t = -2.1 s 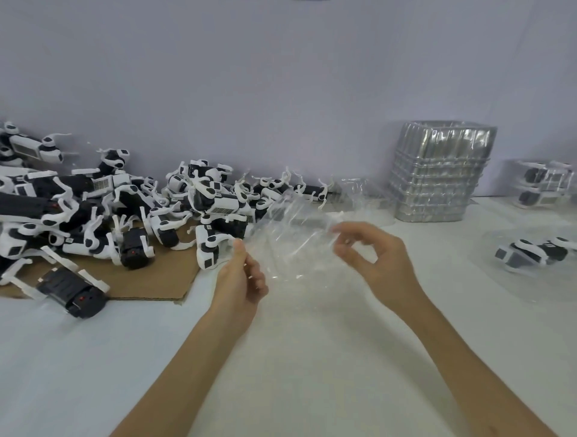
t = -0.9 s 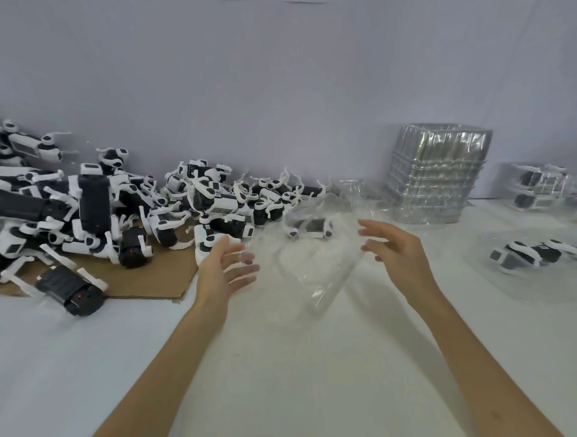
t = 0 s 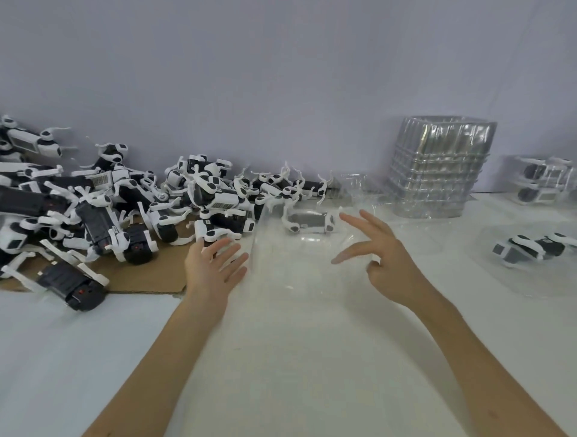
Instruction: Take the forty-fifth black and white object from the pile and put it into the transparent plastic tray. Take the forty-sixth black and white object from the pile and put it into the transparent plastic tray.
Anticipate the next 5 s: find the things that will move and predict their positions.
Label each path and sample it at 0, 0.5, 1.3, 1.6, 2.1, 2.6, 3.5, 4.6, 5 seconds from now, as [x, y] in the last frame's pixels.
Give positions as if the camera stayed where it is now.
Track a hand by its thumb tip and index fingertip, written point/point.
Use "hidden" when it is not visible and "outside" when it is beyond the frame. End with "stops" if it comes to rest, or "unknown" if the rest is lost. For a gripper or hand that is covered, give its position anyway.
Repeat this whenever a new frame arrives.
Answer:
clear plastic tray: [296, 257] [297, 287] [294, 297] [298, 296] [298, 296] [298, 296] [298, 296] [300, 287] [300, 284]
black and white robot dog toy: [309, 221] [309, 221] [295, 223] [316, 187] [360, 221] [309, 238] [300, 273] stops
left hand: [208, 237]/[233, 241] [258, 259]/[261, 241] [257, 257]/[260, 244] [256, 257]/[261, 244] [258, 256]/[262, 244] [259, 262]/[263, 245] [261, 259]/[265, 243] [280, 283]/[275, 236] [278, 276]/[257, 231]
right hand: [381, 271]/[332, 259] [353, 226]/[350, 214] [309, 227]/[324, 221] [341, 170]/[341, 165] [371, 217]/[356, 210] [311, 244]/[305, 212] [305, 277]/[285, 257] [328, 272]/[319, 237] [323, 267]/[319, 236]

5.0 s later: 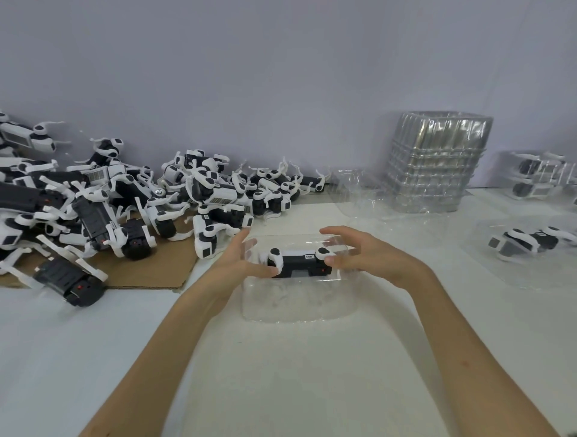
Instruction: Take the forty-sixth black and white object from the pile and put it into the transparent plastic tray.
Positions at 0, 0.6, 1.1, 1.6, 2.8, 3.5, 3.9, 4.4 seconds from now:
clear plastic tray: [299, 278] [293, 260] [290, 244] [309, 267] [479, 257] [498, 255] stops
black and white robot dog toy: [300, 263] [295, 247] [291, 237] [311, 251] [486, 247] [498, 244] stops
clear plastic tray: hidden hidden hidden [401, 232] [401, 232] [390, 228] [314, 234] [277, 260]
left hand: [278, 270]/[256, 226] [264, 232]/[247, 212] [275, 245]/[238, 218] [269, 246]/[264, 231] [251, 256]/[266, 255] [254, 258]/[269, 255] [246, 245]/[249, 245] [230, 243]/[230, 238]
right hand: [323, 260]/[318, 230] [327, 234]/[323, 211] [317, 245]/[324, 209] [336, 230]/[344, 219] [408, 263]/[393, 260] [410, 239]/[402, 220] [329, 240]/[318, 223] [308, 268]/[289, 246]

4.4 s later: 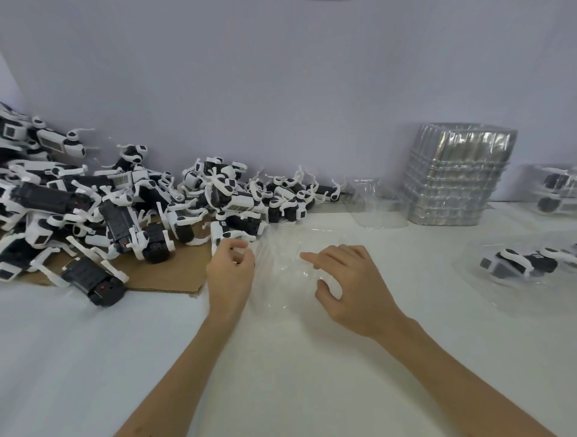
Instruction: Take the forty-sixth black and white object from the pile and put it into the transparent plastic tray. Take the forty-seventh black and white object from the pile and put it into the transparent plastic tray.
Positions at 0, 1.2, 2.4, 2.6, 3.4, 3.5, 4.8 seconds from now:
clear plastic tray: [293, 270] [319, 281] [319, 281] [314, 274] [347, 288] stops
black and white robot dog toy: [222, 236] [207, 221] [358, 218] [381, 210] [379, 220] [373, 219] [347, 259]
left hand: [246, 251]/[247, 245] [165, 225]/[171, 225] [279, 255]/[288, 247] [278, 249]/[275, 244] [307, 282]/[320, 264] [317, 285]/[319, 265] [313, 292]/[313, 252]
right hand: [324, 279]/[305, 255] [373, 251]/[353, 242] [372, 230]/[361, 208] [376, 235]/[374, 201] [375, 232]/[375, 216] [370, 235]/[382, 211] [369, 265]/[345, 241]

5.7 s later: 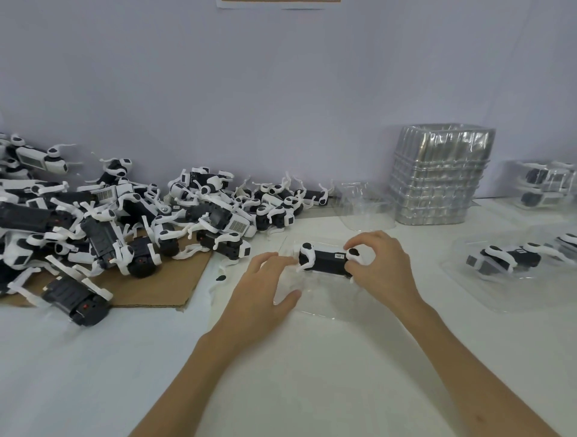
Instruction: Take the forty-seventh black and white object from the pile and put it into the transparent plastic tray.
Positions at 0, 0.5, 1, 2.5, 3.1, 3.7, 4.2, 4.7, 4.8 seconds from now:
clear plastic tray: [329, 281] [328, 280] [324, 278] [299, 253] [308, 279] [386, 287] [478, 270] stops
black and white robot dog toy: [328, 260] [329, 264] [317, 265] [297, 250] [310, 264] [389, 276] [478, 260] stops
left hand: [298, 289]/[299, 258] [303, 280]/[309, 263] [306, 279]/[309, 264] [282, 255]/[246, 232] [267, 260]/[260, 243] [281, 276]/[298, 276] [284, 285]/[301, 285] stops
right hand: [349, 265]/[343, 247] [350, 263]/[343, 254] [314, 267]/[299, 256] [333, 250]/[343, 221] [344, 257]/[352, 242] [301, 279]/[296, 282] [337, 259]/[329, 264] [367, 261]/[358, 270] [380, 255]/[369, 266]

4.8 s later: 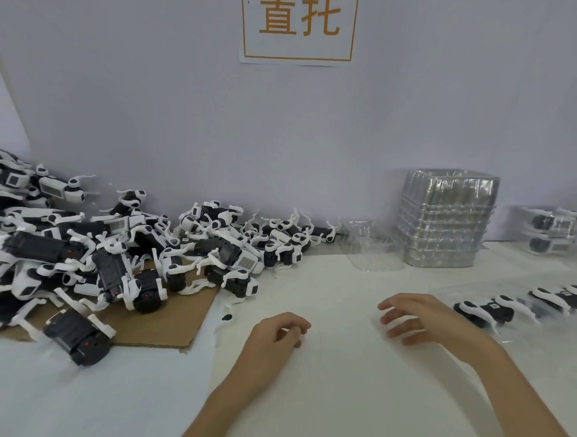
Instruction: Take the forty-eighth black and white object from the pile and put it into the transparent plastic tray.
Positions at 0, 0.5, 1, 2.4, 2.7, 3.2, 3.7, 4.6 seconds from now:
clear plastic tray: [374, 244] [374, 244] [374, 244] [374, 244] [367, 244] [337, 243] [301, 289] [297, 289]
clear plastic tray: hidden hidden hidden hidden hidden [338, 242] [302, 288] [299, 287]
left hand: [294, 329]/[312, 331] [250, 303]/[260, 293] [235, 292]/[231, 273] [244, 289]/[229, 276] [289, 315]/[297, 307] [287, 314]/[292, 317] [296, 305]/[305, 304] [298, 309]/[302, 316]
right hand: [391, 301]/[380, 312] [418, 301]/[411, 314] [364, 319]/[360, 332] [358, 289]/[359, 270] [354, 262]/[371, 236] [359, 253]/[359, 259] [326, 312]/[329, 309] [323, 310]/[326, 313]

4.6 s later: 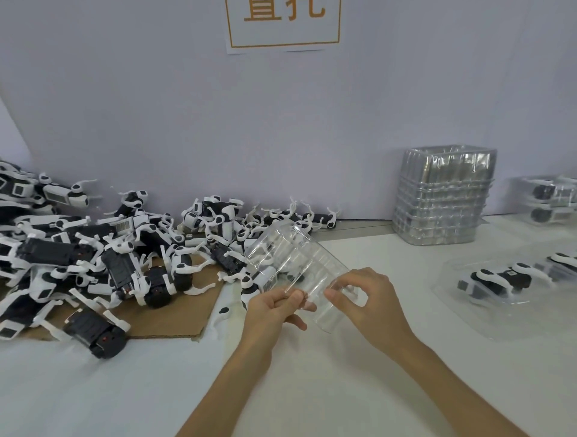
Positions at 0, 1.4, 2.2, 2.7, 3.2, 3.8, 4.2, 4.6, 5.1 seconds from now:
clear plastic tray: [298, 273] [316, 277] [309, 299] [320, 303] [338, 322] [332, 347] stops
clear plastic tray: [300, 271] [348, 251] [366, 265] [363, 237] stops
black and white robot dog toy: [257, 286] [257, 286] [257, 286] [257, 286] [259, 286] [252, 252] [274, 252] [285, 250] [315, 276]
left hand: [301, 293]/[305, 299] [326, 301]/[311, 310] [266, 303]/[261, 301] [288, 315]/[291, 307] [261, 296]/[248, 265] [228, 263]/[247, 266] [238, 253]/[272, 255] [256, 255]/[275, 249] [290, 270]/[293, 253]
right hand: [325, 291]/[328, 294] [393, 244]/[381, 259] [378, 268]/[379, 279] [345, 288]/[345, 267] [363, 280]/[362, 268] [362, 284]/[352, 288] [354, 268]/[358, 239] [347, 272]/[338, 247] [328, 297]/[332, 242]

